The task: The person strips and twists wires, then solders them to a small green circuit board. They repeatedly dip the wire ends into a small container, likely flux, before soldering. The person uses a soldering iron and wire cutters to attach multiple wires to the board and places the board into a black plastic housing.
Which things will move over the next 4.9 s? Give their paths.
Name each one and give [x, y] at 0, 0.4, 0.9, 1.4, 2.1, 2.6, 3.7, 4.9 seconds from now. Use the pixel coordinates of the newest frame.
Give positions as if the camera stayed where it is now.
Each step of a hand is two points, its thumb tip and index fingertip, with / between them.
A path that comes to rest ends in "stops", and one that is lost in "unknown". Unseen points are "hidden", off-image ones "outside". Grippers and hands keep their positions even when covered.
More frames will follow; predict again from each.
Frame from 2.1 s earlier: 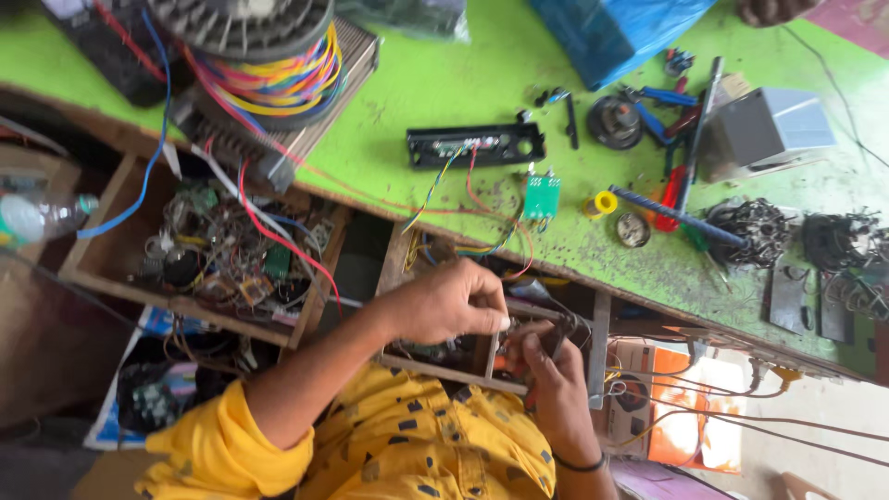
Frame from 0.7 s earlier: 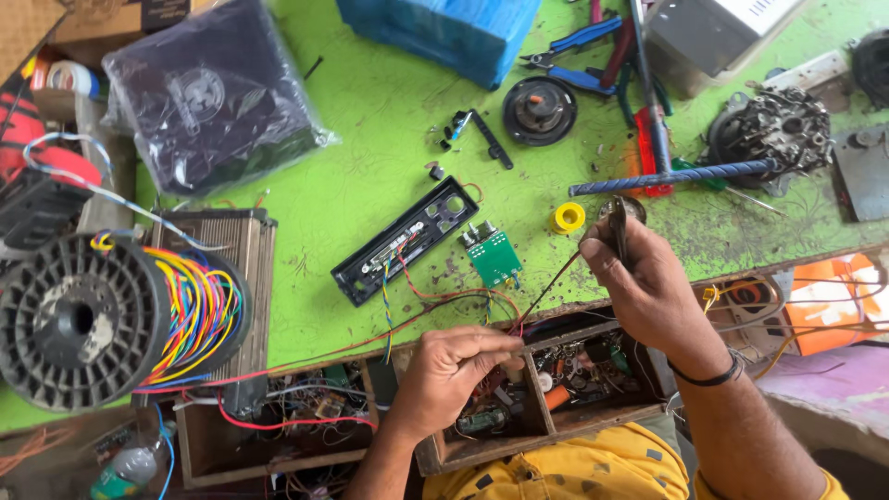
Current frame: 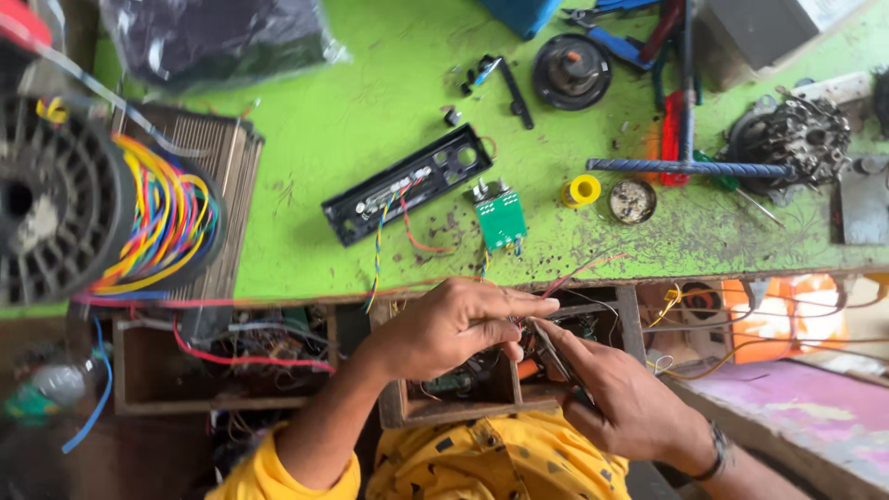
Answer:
wire stripper with red and dark handles: [567, 372] [568, 382] [561, 378] [555, 371] [546, 343] [575, 344] [534, 358] [524, 361]
long thin red wire: [417, 286] [396, 282] [389, 281] [385, 284] [367, 307] [376, 306] [398, 308] [397, 307]
short red wire piece: hidden hidden hidden hidden [469, 372] [475, 375] hidden [445, 404]
left hand: [523, 333]/[558, 302] [511, 352]/[558, 327] [514, 359]/[554, 332] [512, 365]/[557, 336] [509, 344]/[526, 332] [499, 326]/[490, 327] [499, 349]/[501, 340] [483, 343]/[490, 338]
right hand: [571, 404]/[548, 324] [571, 406]/[555, 335] [572, 415]/[556, 338] [570, 410]/[551, 347] [515, 344]/[516, 327] [550, 348]/[561, 338] [538, 374]/[546, 361] [523, 384]/[513, 329]

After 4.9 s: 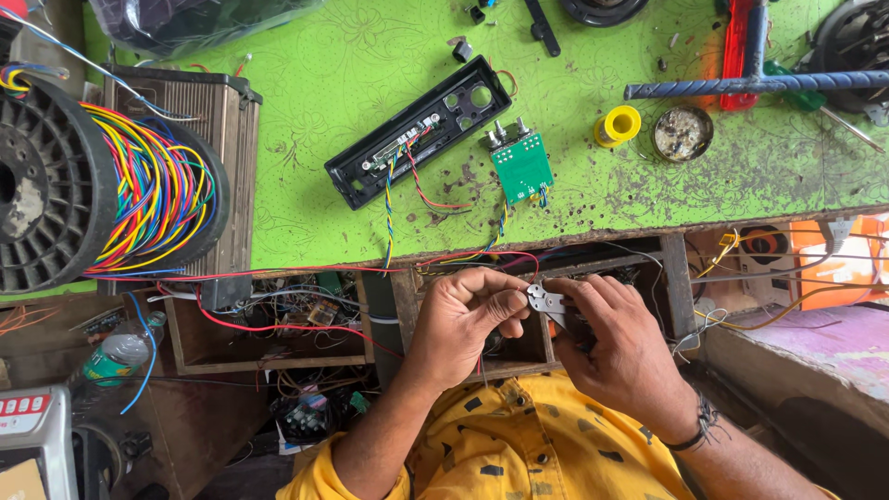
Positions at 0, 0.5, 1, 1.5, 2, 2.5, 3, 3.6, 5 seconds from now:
wire stripper with red and dark handles: [564, 315] [567, 320] [563, 325] [766, 4] [698, 4] stops
small round flux tin: [682, 133] [682, 133] [682, 133] [682, 133] [682, 133] [566, 278] [534, 296] [532, 305] [531, 294]
short red wire piece: [481, 361] [480, 360] [500, 339] [520, 320] [519, 318] [515, 319] [510, 323] [507, 284] [484, 367]
left hand: [518, 298]/[526, 292] [517, 295]/[524, 295] [521, 302]/[526, 302] [517, 294]/[528, 297] [505, 293]/[512, 259] [520, 275]/[522, 270] [505, 300]/[504, 298] [508, 297]/[501, 299] [517, 304]/[518, 313]
right hand: [563, 339]/[551, 281] [563, 344]/[560, 307] [559, 343]/[564, 327] [740, 52]/[787, 12] [681, 163]/[735, 136] [565, 317]/[584, 241] [535, 337]/[546, 260] [536, 345]/[541, 268] [538, 324]/[540, 261]

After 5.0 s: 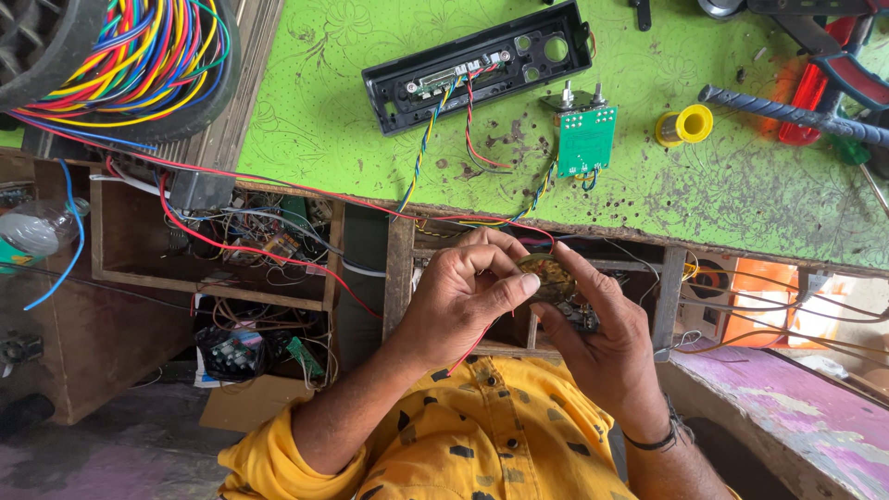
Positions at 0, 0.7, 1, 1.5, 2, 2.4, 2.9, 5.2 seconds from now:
small green circuit board: [586, 140] [586, 140] [586, 140] [591, 168] [592, 118] [581, 118] [544, 162] [528, 185]
small round flux tin: [546, 278] [727, 187] stops
short red wire piece: [475, 342] [484, 306] [519, 304] [540, 202] [511, 197] [516, 174] [496, 174] [482, 205]
left hand: [528, 285]/[522, 295] [500, 255]/[498, 251] [535, 252]/[529, 258] [533, 216]/[529, 212] [533, 198]/[527, 198] [517, 182]/[512, 185] [489, 173]/[477, 181] [501, 208]/[492, 210]
right hand: [537, 310]/[561, 247] [689, 205]/[751, 175] [617, 182]/[604, 109] [560, 202]/[626, 173] [556, 195]/[567, 168] [596, 161]/[578, 137] [547, 136]/[542, 123] outside

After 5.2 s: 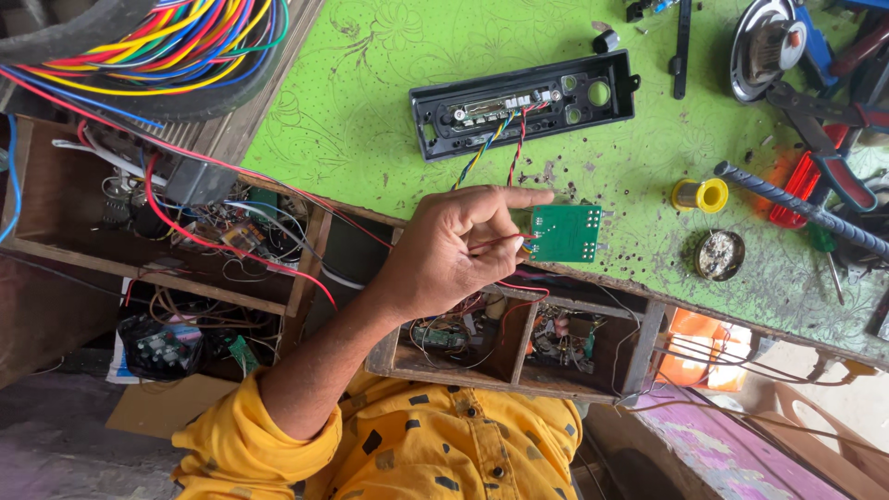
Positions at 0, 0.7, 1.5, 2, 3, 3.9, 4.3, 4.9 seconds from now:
blue-handled soldering iron: hidden [834, 401] [824, 385] [830, 387] [691, 375] [689, 376] [688, 377] [770, 408]
left hand: [519, 246]/[510, 247] [503, 242]/[489, 249] [511, 246]/[493, 250] [514, 249]/[503, 248] [525, 245]/[550, 198] [525, 247]/[544, 214] [527, 246]/[548, 212] [523, 240]/[518, 241]
right hand: [869, 445]/[888, 440] [860, 429]/[867, 414] [854, 415]/[864, 402] [852, 422]/[871, 408] [699, 411]/[735, 385] [700, 413]/[733, 387] [696, 410]/[734, 387] [798, 450]/[829, 426]

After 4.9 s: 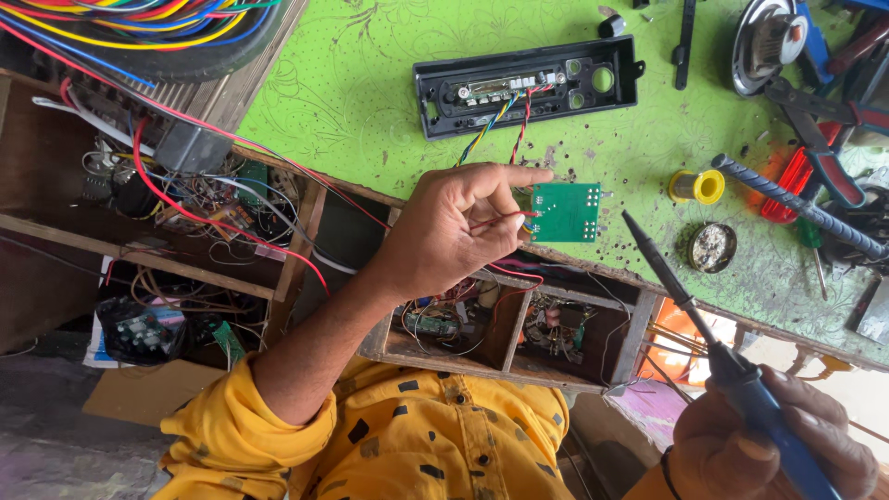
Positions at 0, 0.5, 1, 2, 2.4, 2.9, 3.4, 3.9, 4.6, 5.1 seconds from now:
small green circuit board: [565, 212] [561, 213] [552, 217] [552, 218] [494, 206] [554, 220] [567, 221] stops
blue-handled soldering iron: [750, 396] [759, 403] [801, 390] [786, 369] [761, 373] [719, 378] [704, 344] [700, 340] stops
short red wire piece: [507, 215] [503, 215] [484, 223] [483, 218] [463, 208] [485, 221] [496, 221] stops
left hand: [517, 225]/[511, 226] [516, 225]/[511, 220] [505, 229]/[500, 229] [505, 227]/[499, 227] [498, 211]/[498, 204] [510, 226]/[505, 226] [521, 230]/[516, 233] stops
right hand: [776, 435]/[805, 414] [790, 435]/[806, 406] [836, 423]/[832, 408] [813, 397]/[823, 381] [780, 411]/[790, 389] [755, 411]/[760, 388] [735, 375]/[749, 359] [731, 370]/[740, 352] stops

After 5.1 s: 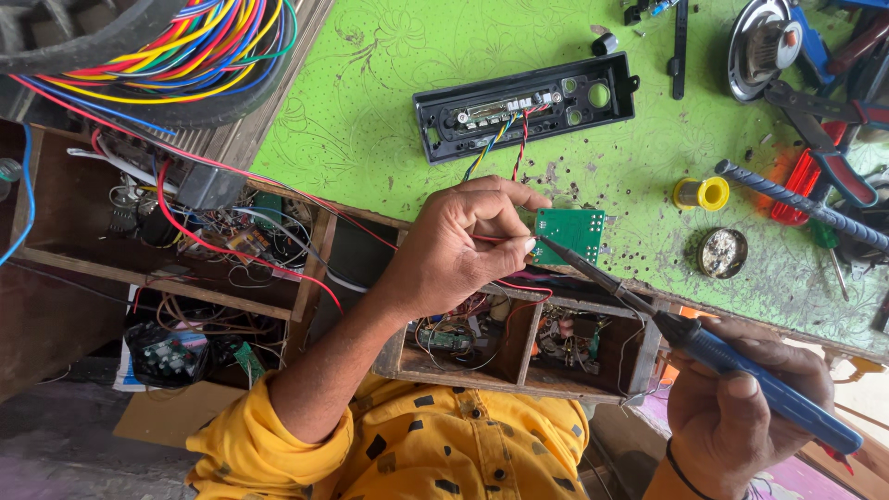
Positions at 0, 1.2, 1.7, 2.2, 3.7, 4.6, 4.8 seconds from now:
small green circuit board: [568, 237] [526, 221] [534, 221] [506, 229] [482, 233] [490, 228] [495, 223]
blue-handled soldering iron: [706, 346] outside hidden hidden hidden hidden hidden
short red wire piece: [497, 239] [469, 245] [489, 262] [518, 276] [519, 254] [523, 252] [534, 249]
left hand: [525, 247]/[522, 250] [481, 242]/[478, 246] [498, 257]/[487, 243] [504, 269]/[497, 192] [519, 263]/[508, 229] [527, 263]/[509, 215] [529, 261]/[514, 216]
right hand: [746, 378]/[750, 358] outside unknown

